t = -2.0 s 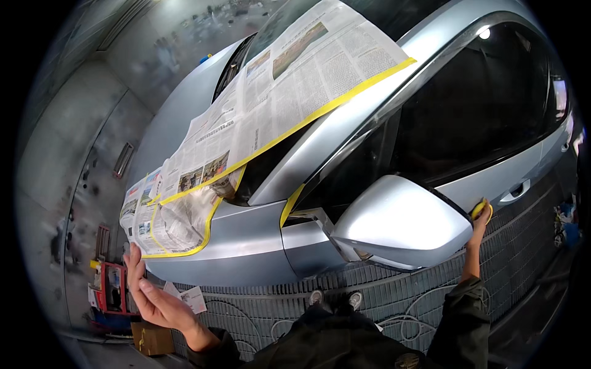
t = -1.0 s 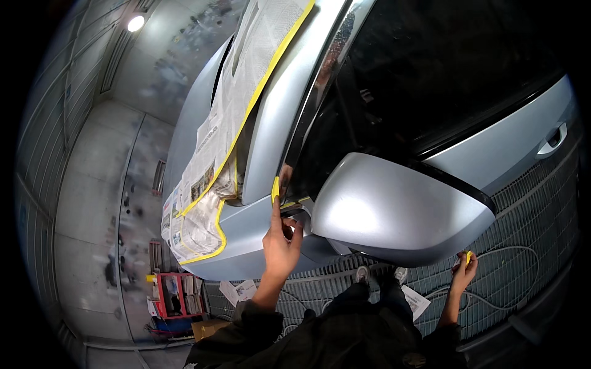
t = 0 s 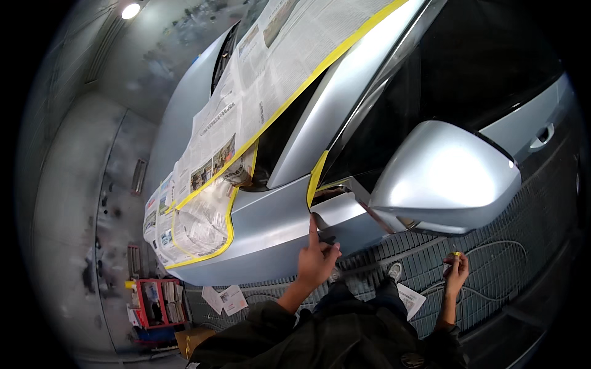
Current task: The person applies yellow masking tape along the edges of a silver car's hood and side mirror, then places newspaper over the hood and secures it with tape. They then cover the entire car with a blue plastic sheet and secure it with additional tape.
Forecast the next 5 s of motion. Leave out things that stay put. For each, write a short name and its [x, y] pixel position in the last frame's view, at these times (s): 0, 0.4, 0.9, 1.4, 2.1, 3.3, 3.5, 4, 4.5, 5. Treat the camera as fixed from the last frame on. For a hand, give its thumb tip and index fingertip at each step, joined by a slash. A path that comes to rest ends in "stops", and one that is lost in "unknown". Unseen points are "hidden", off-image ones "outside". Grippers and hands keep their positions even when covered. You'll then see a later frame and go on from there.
yellow masking tape roll: [457, 257] [406, 275] [368, 219] [403, 66] [403, 129] [373, 213] [372, 214] [369, 216] [369, 214] [374, 207]
large newspaper sheet with yellow taped edge: [248, 88] [248, 88] [248, 88] [248, 88] [249, 103] [255, 108] [255, 108] [256, 109] [252, 109] [256, 110]
left hand: [335, 246]/[308, 219] [260, 242]/[265, 233] [222, 232]/[227, 226] [218, 189]/[234, 185] [188, 175]/[205, 177] [235, 193]/[236, 184] [237, 193]/[242, 182] [238, 194]/[246, 183] [236, 199]/[245, 185] [256, 215]/[259, 196]
right hand: [458, 256]/[455, 253] [409, 276]/[409, 267] [344, 226]/[341, 217] [355, 72]/[376, 75] [392, 87]/[398, 106] [374, 186]/[375, 200] [375, 189]/[374, 204] [375, 194]/[374, 210] [375, 191]/[374, 208] [375, 183]/[377, 195]

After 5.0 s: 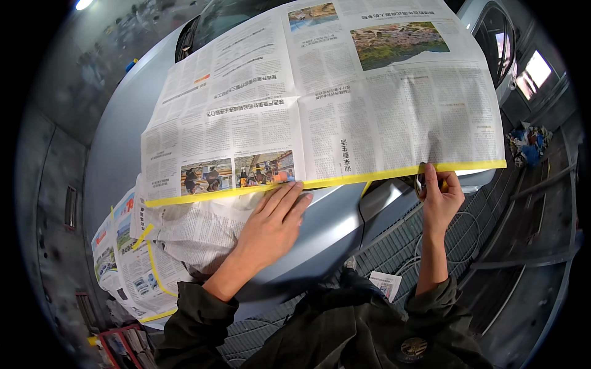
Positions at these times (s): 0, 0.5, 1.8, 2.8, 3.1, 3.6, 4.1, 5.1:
yellow masking tape roll: [428, 184] [424, 170] [427, 154] [527, 203] [525, 214] [525, 204] [514, 187] [501, 193]
large newspaper sheet with yellow taped edge: [297, 97] [303, 98] [316, 102] [317, 89] [338, 81] [344, 67] [294, 101] [301, 98]
left hand: [298, 222]/[305, 197] [308, 222]/[323, 201] [354, 161]/[346, 150] [375, 144]/[357, 121] [380, 161]/[392, 140] [407, 132]/[424, 113] [422, 134]/[432, 117] [375, 159]/[368, 163]
right hand: [430, 165]/[428, 176] [422, 150]/[421, 158] [413, 142]/[413, 148] [539, 213]/[541, 198] [533, 225]/[537, 215] [534, 215]/[536, 206] [528, 196]/[529, 185] [520, 200]/[520, 189]

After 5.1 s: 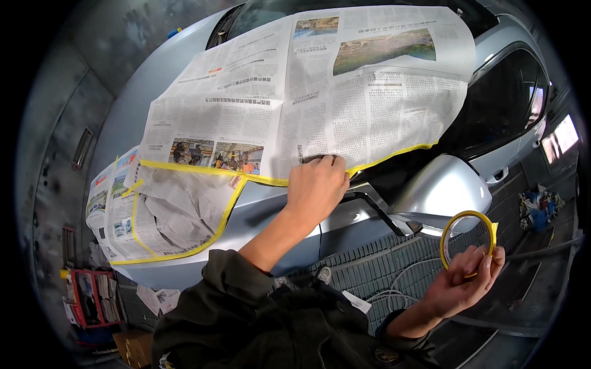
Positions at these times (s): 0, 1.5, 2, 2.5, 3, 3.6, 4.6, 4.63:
yellow masking tape roll: [468, 244] [392, 268] [384, 215] [375, 193] [394, 179] [256, 211] [338, 224] [340, 225]
large newspaper sheet with yellow taped edge: [284, 101] [300, 105] [294, 102] [288, 103] stops
left hand: [345, 175]/[335, 176] [265, 183]/[266, 179] [244, 206]/[250, 184] [188, 188]/[187, 173] [167, 184]/[163, 177] [245, 212]/[248, 186] [278, 272]/[271, 261] [269, 243]/[260, 234]
right hand: [488, 258]/[492, 245] [417, 293]/[417, 278] [412, 231]/[415, 221] [401, 195]/[402, 178] [412, 176]/[407, 177] [265, 229]/[278, 174] [353, 213]/[343, 220] [374, 214]/[362, 219]

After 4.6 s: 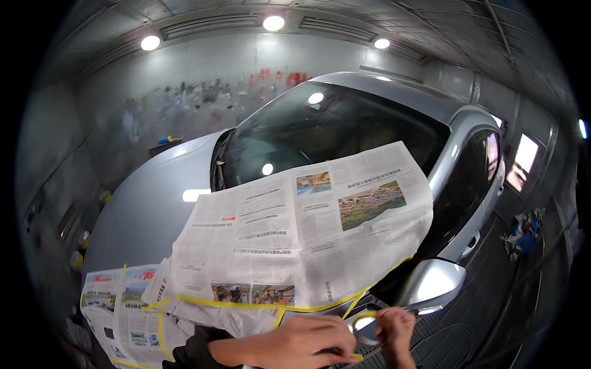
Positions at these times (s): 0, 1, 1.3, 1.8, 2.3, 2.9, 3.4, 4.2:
yellow masking tape roll: [367, 327] [426, 325] [424, 324] [422, 327] [395, 322] [356, 330] [342, 335] [359, 340]
short piece of yellow tape: [356, 358] [290, 176] [282, 184] [288, 188] stops
left hand: [345, 341]/[341, 337] [289, 180]/[285, 175] [284, 187]/[278, 184] [289, 185]/[273, 181] [276, 280]/[281, 258] [205, 286]/[198, 269] [286, 315]/[284, 312] [291, 306]/[292, 304]
right hand: [388, 314]/[381, 319] [441, 316]/[433, 317] [438, 314]/[430, 315] [435, 319]/[429, 319] [413, 314]/[407, 314] [372, 323]/[364, 321] [347, 343]/[340, 331] [364, 348]/[358, 337]

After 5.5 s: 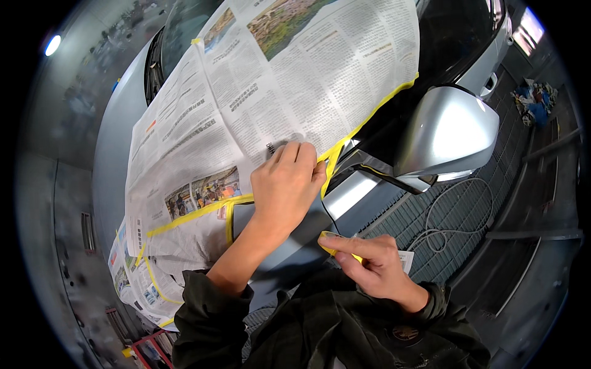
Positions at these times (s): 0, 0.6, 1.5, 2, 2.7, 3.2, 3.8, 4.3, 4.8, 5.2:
yellow masking tape roll: [340, 247] [307, 245] [340, 193] [339, 196] [340, 192] [337, 184] [337, 180] [334, 178] [335, 174] [334, 173]
left hand: [315, 163]/[304, 165] [302, 255]/[297, 245] [241, 196]/[237, 195] [241, 198]/[236, 196] [238, 198]/[226, 201] [241, 198]/[222, 201] [250, 199]/[230, 200] [253, 196]/[234, 199] stops
right hand: [340, 255]/[323, 239] [318, 258]/[293, 219] [319, 198]/[331, 195] [318, 201]/[330, 197] [319, 197]/[331, 194] [316, 188]/[332, 185] [314, 183]/[330, 180] [313, 181]/[327, 177] [314, 178]/[327, 174] [313, 176]/[328, 173]

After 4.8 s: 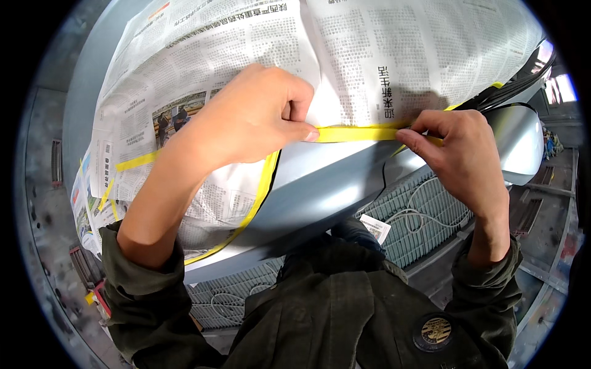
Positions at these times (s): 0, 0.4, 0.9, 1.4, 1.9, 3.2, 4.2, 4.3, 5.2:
yellow masking tape roll: [433, 139] [431, 137] [428, 135] [426, 133] [428, 136] [433, 166] [453, 129] [461, 128] [464, 129]
left hand: [309, 132]/[281, 126] [308, 132]/[281, 128] [321, 132]/[297, 130] [327, 132]/[306, 130] [339, 130]/[311, 129] [359, 127]/[346, 124] [359, 126]/[348, 124] [358, 125]/[347, 124] [369, 124]/[359, 126]
right hand: [407, 134]/[418, 135] [406, 131]/[418, 133] [405, 131]/[417, 128] [404, 129]/[418, 132] [405, 132]/[419, 130] [416, 172]/[422, 151] [434, 117]/[443, 125] [435, 118]/[443, 127] [435, 120]/[441, 131]

